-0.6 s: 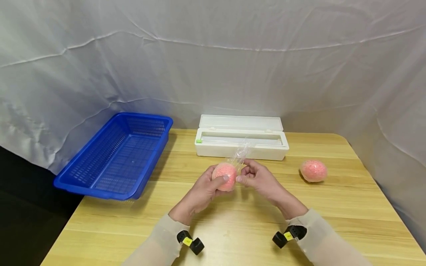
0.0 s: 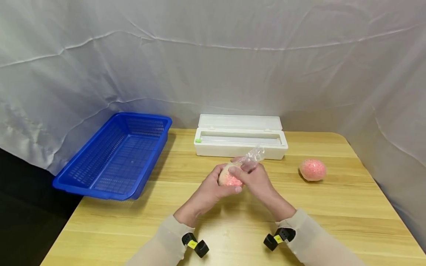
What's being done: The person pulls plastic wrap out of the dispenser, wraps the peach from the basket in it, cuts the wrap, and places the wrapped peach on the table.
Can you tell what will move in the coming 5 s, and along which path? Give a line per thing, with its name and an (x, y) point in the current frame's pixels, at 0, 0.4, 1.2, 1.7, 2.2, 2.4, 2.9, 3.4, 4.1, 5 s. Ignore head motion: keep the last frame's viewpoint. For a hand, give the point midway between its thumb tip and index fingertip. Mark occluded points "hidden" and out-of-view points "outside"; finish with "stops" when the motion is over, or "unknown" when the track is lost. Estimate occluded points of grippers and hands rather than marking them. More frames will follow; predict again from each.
pink and cream peach in plastic wrap: (231, 178) (233, 183) (235, 187) (231, 180) (236, 191) (236, 193) (238, 196) (240, 189) (239, 175) (239, 180)
left hand: (239, 177) (240, 177) (240, 173) (233, 179) (239, 188) (239, 190) (238, 190) (239, 180) (246, 170) (240, 163)
right hand: (232, 166) (235, 165) (236, 166) (247, 162) (247, 167) (245, 170) (244, 178) (242, 177) (243, 164) (246, 167)

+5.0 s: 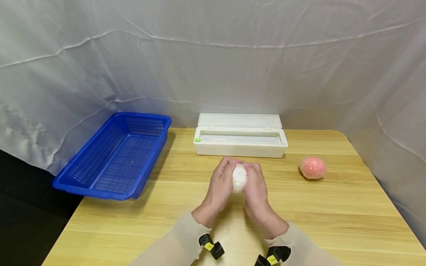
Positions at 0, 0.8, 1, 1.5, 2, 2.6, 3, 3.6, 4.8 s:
pink and cream peach in plastic wrap: (239, 178) (240, 181) (233, 174) (238, 177) (237, 179) (233, 171) (231, 166) (235, 169) (239, 170)
left hand: (240, 162) (242, 160) (235, 156) (241, 160) (243, 160) (233, 155) (232, 154) (236, 157) (237, 159)
right hand: (246, 166) (243, 164) (238, 161) (243, 167) (244, 165) (235, 162) (237, 161) (241, 155) (243, 157)

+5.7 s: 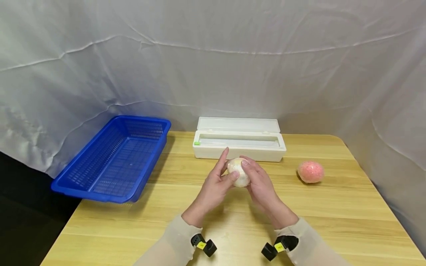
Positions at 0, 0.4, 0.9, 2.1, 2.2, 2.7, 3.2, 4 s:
pink and cream peach in plastic wrap: (239, 172) (237, 177) (235, 179) (228, 173) (229, 172) (229, 172) (228, 174) (228, 177)
left hand: (235, 161) (235, 159) (235, 157) (226, 158) (226, 155) (227, 158) (228, 159) (224, 161)
right hand: (242, 159) (239, 163) (236, 165) (229, 174) (230, 174) (232, 175) (228, 177) (227, 177)

